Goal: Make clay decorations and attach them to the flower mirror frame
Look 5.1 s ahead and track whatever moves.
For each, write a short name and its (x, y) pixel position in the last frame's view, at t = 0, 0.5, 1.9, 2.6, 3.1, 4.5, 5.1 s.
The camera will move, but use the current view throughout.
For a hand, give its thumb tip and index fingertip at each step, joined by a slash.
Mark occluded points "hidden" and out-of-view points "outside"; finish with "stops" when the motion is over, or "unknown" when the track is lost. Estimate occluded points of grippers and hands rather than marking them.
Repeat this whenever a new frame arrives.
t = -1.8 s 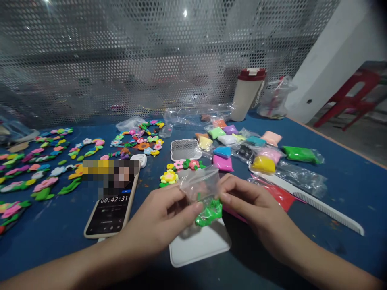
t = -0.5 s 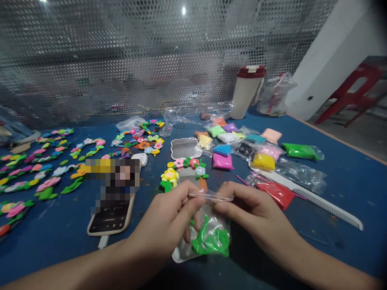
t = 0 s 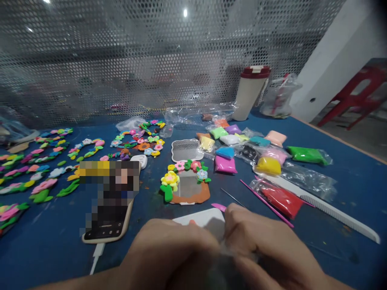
clear zip bag of green clay: (225, 261) hidden (236, 162) stops
bag of light pink clay: (275, 155) (275, 155) hidden (288, 157) (276, 155) (259, 167) (260, 173)
left hand: (212, 250)/(212, 277) (213, 261)/(211, 283) (201, 279)/(190, 247) (201, 276)/(189, 250) (201, 272)/(190, 248) (200, 271)/(190, 252) (198, 271)/(192, 249)

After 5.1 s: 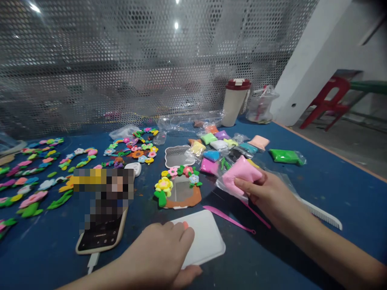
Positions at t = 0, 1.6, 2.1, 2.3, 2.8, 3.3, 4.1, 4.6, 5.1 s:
bag of light pink clay: (241, 176) (210, 254) (235, 166) (244, 159) stops
bag of magenta clay: (209, 166) (209, 166) (209, 166) (209, 166) (209, 166) (209, 166) (207, 167) (218, 170) (226, 170)
left hand: (191, 271)/(186, 251) (205, 264)/(197, 248) unknown
right hand: (232, 180)/(234, 178) (217, 263)/(212, 264) (253, 172)/(238, 160) (244, 163)/(229, 149) (228, 178)/(220, 180) (220, 171)/(214, 156) (221, 174)/(203, 165) (232, 166)/(216, 157) (236, 171)/(219, 162)

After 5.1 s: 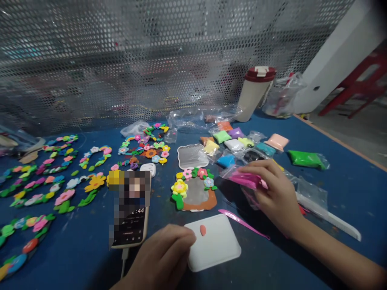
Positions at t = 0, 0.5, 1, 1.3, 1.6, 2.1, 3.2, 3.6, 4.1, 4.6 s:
bag of magenta clay: (245, 179) (239, 186) (237, 189) (236, 189) (236, 189) (236, 189) (247, 172) (241, 188) stops
bag of bright yellow clay: (278, 166) (278, 166) (278, 166) (278, 166) (278, 166) (278, 166) (278, 166) (278, 166) (269, 164) (249, 155)
left hand: (181, 245)/(193, 237) (137, 211)/(139, 192) (143, 224)/(143, 197) (137, 215)/(140, 193) (118, 208)/(125, 194) (126, 208)/(129, 195) (142, 219)/(150, 209) unknown
right hand: (257, 181)/(240, 172) (251, 185)/(233, 184) (249, 187)/(232, 188) (250, 188)/(232, 189) (250, 188)/(232, 189) (250, 188)/(231, 189) (261, 185)/(242, 182) (305, 158)/(285, 149) (274, 167)/(272, 163) (255, 158)/(246, 159)

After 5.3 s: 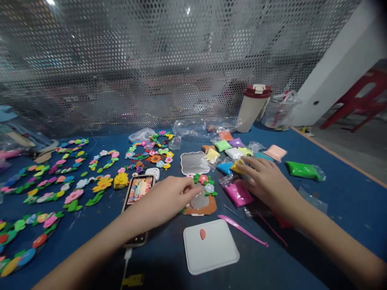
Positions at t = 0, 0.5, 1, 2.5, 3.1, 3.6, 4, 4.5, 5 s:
zip bag of pale yellow clay: (212, 155) (212, 150) (193, 175) (213, 218) (216, 223) (216, 230) stops
small piece of pale yellow clay: hidden hidden hidden hidden hidden hidden hidden (236, 191) (233, 200)
left hand: (201, 189)/(192, 202) (206, 194)/(199, 207) (203, 176)/(194, 183) (209, 226)/(206, 217) (211, 219)/(207, 223) (197, 232)/(203, 238) (191, 232)/(198, 239) (202, 232)/(204, 237) (204, 231)/(205, 229)
right hand: (238, 176)/(235, 167) (202, 165)/(202, 156) (200, 164)/(201, 171) (223, 216)/(219, 215) (217, 231)/(214, 219) (223, 237)/(214, 233) unknown

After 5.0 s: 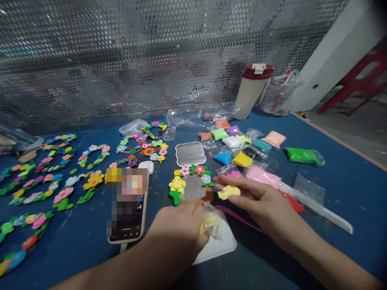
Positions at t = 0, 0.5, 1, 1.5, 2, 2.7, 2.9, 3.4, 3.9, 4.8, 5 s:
zip bag of pale yellow clay: (210, 222) (207, 216) (207, 218) (219, 233) (206, 206) (213, 220) (214, 226) (212, 218) (204, 210) (191, 196) (195, 201)
small piece of pale yellow clay: (229, 192) (231, 194) (226, 213) (224, 221) (238, 187) (224, 214) (227, 221) (229, 219) (229, 204) (229, 183) (231, 191)
left hand: (200, 224)/(200, 221) (200, 220)/(199, 216) (202, 219)/(198, 216) (205, 222)/(204, 231) (201, 210)/(195, 207) (204, 205)/(201, 215) (201, 205)/(201, 216) (199, 202)/(198, 212) (187, 217)/(199, 226) (201, 198)/(193, 196) (205, 204)/(198, 200)
right hand: (227, 196)/(218, 180) (225, 199)/(219, 189) (222, 211)/(217, 217) (213, 222)/(217, 238) (236, 183)/(229, 178) (210, 217)/(219, 227) (208, 232)/(220, 238) (214, 218)/(225, 236) (206, 233)/(207, 245) (231, 183)/(220, 178) (231, 186)/(225, 190)

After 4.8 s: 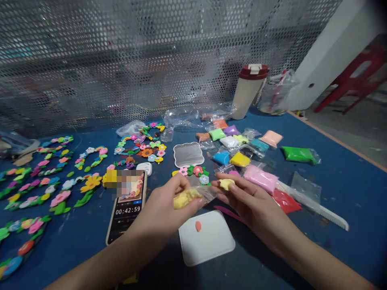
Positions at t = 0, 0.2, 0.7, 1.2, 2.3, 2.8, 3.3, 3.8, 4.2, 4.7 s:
zip bag of pale yellow clay: (189, 197) (192, 202) (194, 204) (197, 208) (201, 224) (197, 211) (211, 227) (218, 236) (217, 242) (211, 232)
small piece of pale yellow clay: (227, 184) (229, 191) (233, 192) (231, 198) (223, 215) (231, 196) (237, 203) (234, 209) (240, 212) (239, 209)
left hand: (199, 199)/(191, 197) (203, 204)/(196, 201) (205, 205)/(201, 206) (211, 211)/(211, 211) (210, 204)/(211, 211) (202, 186)/(206, 200) (216, 209)/(213, 212) (214, 218)/(214, 221) (217, 211)/(215, 229) (211, 206)/(208, 216)
right hand: (228, 184)/(217, 178) (229, 186)/(223, 190) (224, 194)/(227, 194) (224, 203)/(220, 201) (219, 215)/(209, 220) (221, 198)/(219, 204) (221, 205)/(227, 216) (220, 211)/(225, 223) (221, 210)/(232, 228) (222, 207)/(224, 221)

